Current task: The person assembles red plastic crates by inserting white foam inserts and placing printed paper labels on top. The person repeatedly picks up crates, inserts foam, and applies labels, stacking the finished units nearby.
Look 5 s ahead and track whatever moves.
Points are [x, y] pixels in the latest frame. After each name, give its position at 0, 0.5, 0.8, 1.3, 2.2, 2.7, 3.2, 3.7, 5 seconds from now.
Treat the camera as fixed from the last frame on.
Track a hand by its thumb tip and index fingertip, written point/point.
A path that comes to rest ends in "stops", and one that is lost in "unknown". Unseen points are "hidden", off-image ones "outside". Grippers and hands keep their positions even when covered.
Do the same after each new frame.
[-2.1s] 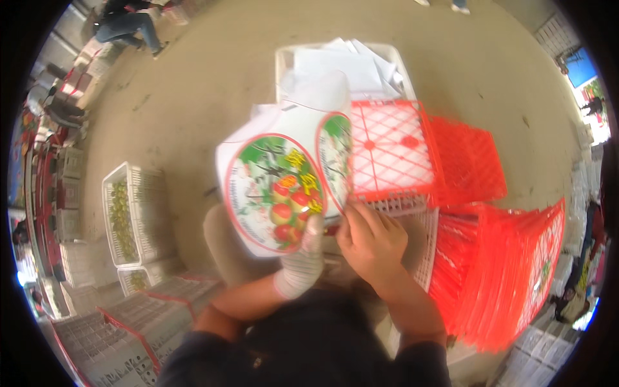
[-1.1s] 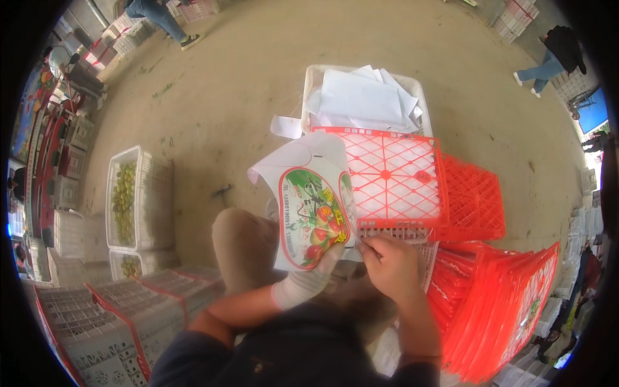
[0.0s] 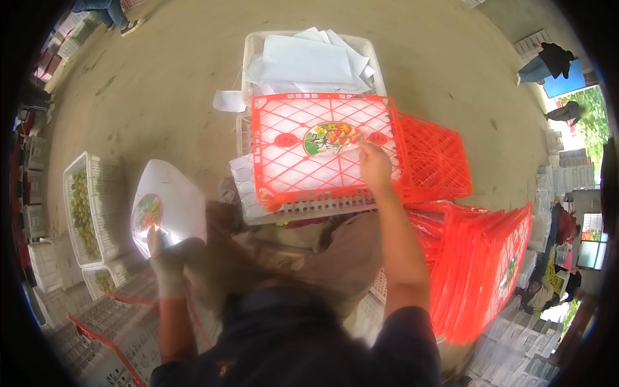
oval fruit label: [334, 139] [331, 143] [327, 143] [334, 145] [533, 149] [511, 269] [518, 265] stops
red plastic lattice lid: [327, 143] [327, 143] [327, 143] [338, 146] [503, 141] [510, 263] [516, 261] stops
white foam sheet: [324, 147] [324, 147] [324, 147] [330, 149] [504, 137] [509, 264] [516, 262] stops
red plastic lattice lid: [428, 155] [428, 155] [428, 155] [428, 155] [428, 155] [428, 155] [428, 155] [434, 155] [360, 117]
left hand: [175, 237]/[156, 224] [165, 235]/[156, 225] [159, 232]/[155, 223] [162, 229]/[162, 221] [166, 228]/[156, 217] [173, 230]/[154, 211] [164, 227]/[158, 218] [157, 222]/[163, 207] [174, 239]/[161, 224]
right hand: [361, 148]/[358, 141] [313, 141]/[336, 124] [304, 144]/[328, 126] [328, 196]/[330, 176] [521, 218]/[537, 201] [486, 299]/[496, 285] [503, 268]/[509, 262] [393, 188]/[408, 171] [292, 182]/[311, 157]

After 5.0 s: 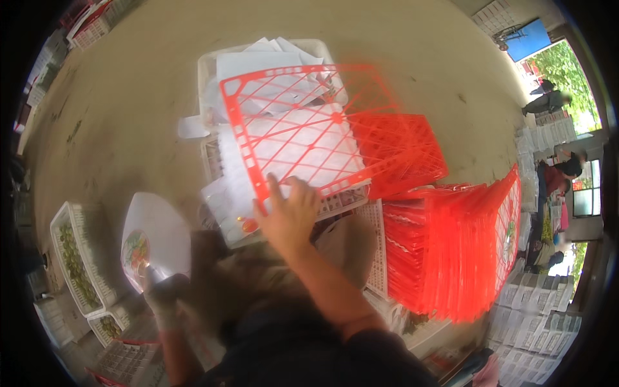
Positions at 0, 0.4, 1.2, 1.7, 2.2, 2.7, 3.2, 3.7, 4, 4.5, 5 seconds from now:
large white label backing sheet: [157, 240] [157, 242] [155, 253] [189, 217] [181, 233] [165, 253] [175, 242] [173, 245] [170, 247] [211, 235] [177, 220]
oval fruit label: [136, 257] [137, 258] [139, 256] [169, 230] [178, 242] [184, 245] [186, 238] [187, 244] [190, 245] [263, 200] [302, 148]
red plastic lattice lid: [314, 124] [289, 153] stops
left hand: [163, 275]/[149, 262] [168, 277]/[147, 264] [162, 272]/[159, 259] [164, 265]/[165, 248] [178, 270]/[182, 260] [207, 265]/[207, 251] [207, 261]/[206, 247] [209, 261]/[215, 257] [208, 261]/[212, 254] [182, 280]/[183, 283] [166, 276]/[168, 276]
right hand: [260, 201]/[272, 174] [232, 212]/[243, 191] [273, 175]/[285, 162] [238, 219]/[237, 204] [228, 236]/[225, 208] [216, 262]/[206, 252] [218, 262]/[218, 251] [223, 255]/[226, 252] [218, 258]/[223, 254] [305, 179]/[302, 185] [329, 151]/[324, 144]

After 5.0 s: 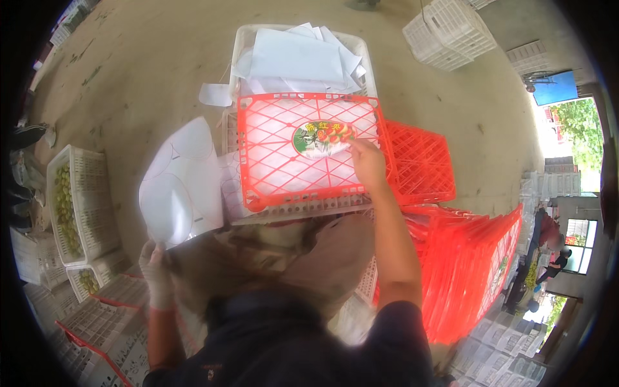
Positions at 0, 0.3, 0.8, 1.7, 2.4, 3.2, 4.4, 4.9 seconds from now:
large white label backing sheet: [182, 186] [186, 207] [185, 202] [297, 83] [312, 61] stops
small sheet of oval stickers: [233, 186] [233, 186] [233, 186] [233, 186] [233, 186] [201, 204] [222, 225] [224, 223]
left hand: [159, 242]/[161, 242] [159, 245]/[160, 245] [160, 240]/[163, 245] [176, 252]/[182, 246] [217, 180]/[199, 165] [175, 211]/[177, 194] [248, 242]/[251, 231] [251, 242]/[255, 234]
right hand: [351, 148]/[347, 141] [345, 152]/[347, 136] [301, 138]/[321, 120] [316, 81]/[315, 79] [320, 157]/[327, 145] [252, 205]/[255, 195] [261, 233]/[260, 229] [267, 231]/[267, 229]

